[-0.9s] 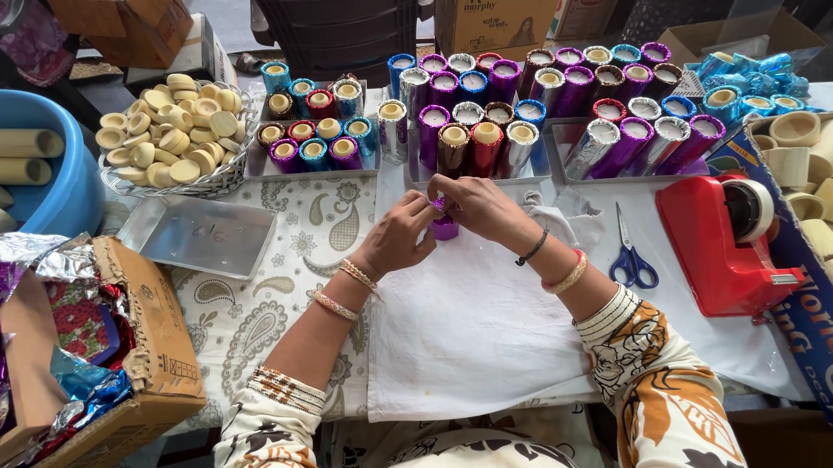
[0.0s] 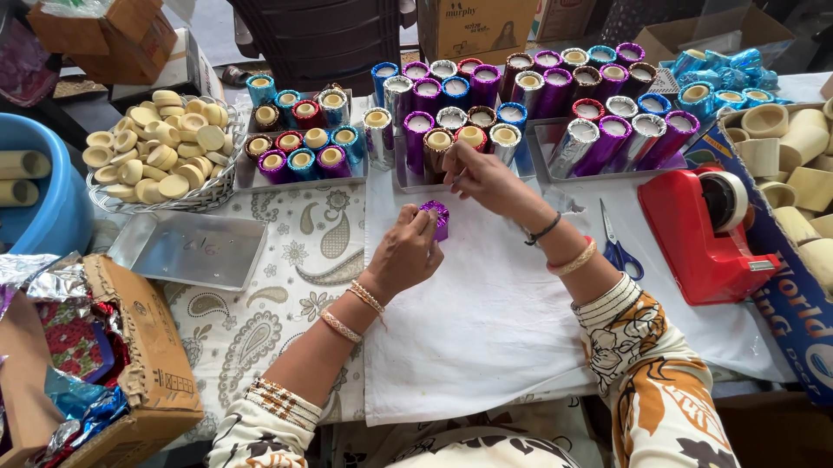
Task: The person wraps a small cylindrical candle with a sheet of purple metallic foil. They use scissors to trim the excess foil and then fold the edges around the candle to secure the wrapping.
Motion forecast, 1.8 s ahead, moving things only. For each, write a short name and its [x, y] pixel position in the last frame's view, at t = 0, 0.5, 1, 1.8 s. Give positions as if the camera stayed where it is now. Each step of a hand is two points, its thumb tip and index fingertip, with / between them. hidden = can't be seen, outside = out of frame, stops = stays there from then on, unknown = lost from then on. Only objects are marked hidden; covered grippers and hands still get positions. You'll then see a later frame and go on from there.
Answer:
right hand: [454, 180]/[449, 168] [446, 209]/[432, 201] [480, 215]/[462, 187] [753, 244]/[760, 243]

